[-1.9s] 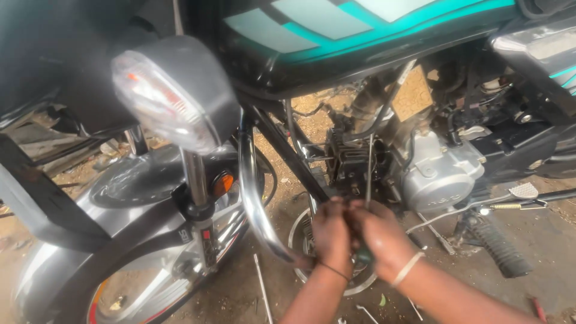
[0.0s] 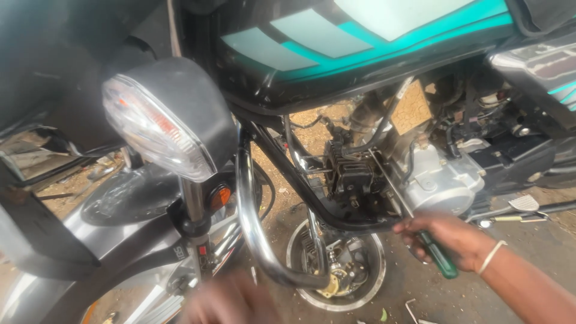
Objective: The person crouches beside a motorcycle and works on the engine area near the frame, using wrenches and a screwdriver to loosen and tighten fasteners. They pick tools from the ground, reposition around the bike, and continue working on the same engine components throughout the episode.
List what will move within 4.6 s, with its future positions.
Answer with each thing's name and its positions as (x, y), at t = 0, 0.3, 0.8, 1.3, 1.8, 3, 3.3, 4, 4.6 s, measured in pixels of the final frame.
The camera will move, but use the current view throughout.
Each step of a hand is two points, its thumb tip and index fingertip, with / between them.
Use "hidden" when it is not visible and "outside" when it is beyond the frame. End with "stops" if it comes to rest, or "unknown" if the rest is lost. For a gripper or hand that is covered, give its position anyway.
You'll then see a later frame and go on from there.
long screwdriver with green handle: (409, 214) (386, 211) (391, 228) (377, 209) (369, 210) (371, 206) (370, 214) (362, 206) (439, 248)
black finned engine cylinder block: (355, 178) (355, 178) (353, 191) (359, 174) (351, 175) (353, 171) (346, 170) (345, 171) (351, 184)
left hand: (188, 304)/(210, 316) (267, 207)/(285, 213) (293, 178)/(333, 177) (311, 163)/(342, 161) (324, 163)/(345, 163) (323, 165)/(347, 167) (313, 161)/(341, 162) (315, 167)/(347, 168) (297, 195)/(310, 195)
right hand: (405, 220)/(398, 229) (378, 207)/(368, 220) (384, 213)/(377, 223) (377, 196)/(368, 201) (371, 200)/(360, 210) (372, 192)/(365, 195) (371, 193)/(362, 201) (364, 191)/(353, 202) (448, 277)/(442, 262)

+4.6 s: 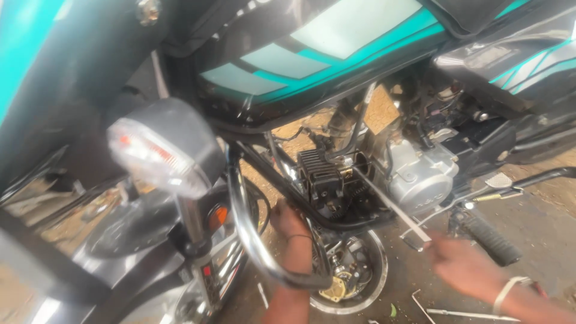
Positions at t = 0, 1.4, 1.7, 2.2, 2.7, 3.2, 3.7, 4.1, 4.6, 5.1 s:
long screwdriver with green handle: (414, 226) (431, 224) (431, 224) (439, 218) (446, 209) (448, 224) (441, 234) (430, 234) (438, 212) (445, 212)
left hand: (285, 197)/(296, 196) (368, 183)/(372, 180) (364, 184)/(369, 179) (363, 181)/(367, 179) (362, 181)/(368, 181) (363, 181)/(368, 180) (361, 184)/(369, 179) stops
right hand: (424, 250)/(419, 238) (462, 256)/(442, 218) (480, 262)/(455, 221) (495, 251)/(462, 227) (502, 239)/(464, 210) (497, 249)/(471, 231) (472, 278)/(467, 252) (469, 295)/(461, 252) (506, 250)/(462, 222) (507, 244)/(469, 218)

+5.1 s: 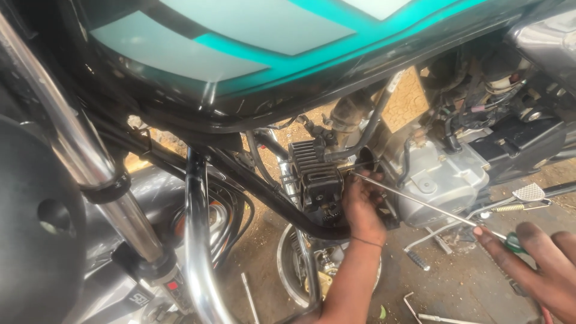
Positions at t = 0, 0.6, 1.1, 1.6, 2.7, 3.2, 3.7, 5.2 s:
long screwdriver with green handle: (452, 216) (468, 193) (454, 186) (460, 240) (455, 232) (373, 224) (382, 240) (394, 226)
black finned engine cylinder block: (317, 175) (317, 175) (317, 175) (317, 175) (317, 175) (318, 174) (321, 178) (298, 186)
left hand: (356, 178)/(367, 175) (361, 178)/(369, 172) (360, 178)/(370, 173) (368, 183)/(373, 180) (286, 230)/(289, 231) (264, 172)/(309, 168) (276, 172)/(311, 164) (275, 189)/(289, 182)
right hand: (522, 262)/(481, 227) (517, 223)/(491, 201) (537, 198)/(479, 183) (518, 284)/(495, 258) (473, 278)/(456, 236) (385, 236)/(379, 210) (381, 230)/(374, 216) (391, 247)/(392, 218)

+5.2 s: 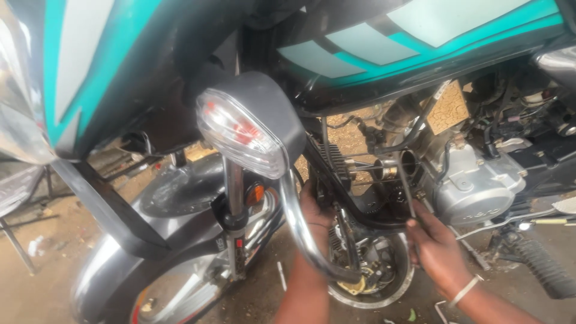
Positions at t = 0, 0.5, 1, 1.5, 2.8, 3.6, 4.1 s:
black finned engine cylinder block: (331, 176) (326, 165) (321, 170) (311, 165) (310, 171) (310, 181) (303, 180)
left hand: (310, 178)/(323, 174) (303, 171)/(319, 167) (301, 177)/(315, 172) (291, 181)/(311, 172) (282, 183)/(307, 175) (291, 188)/(310, 179) (283, 188)/(299, 176)

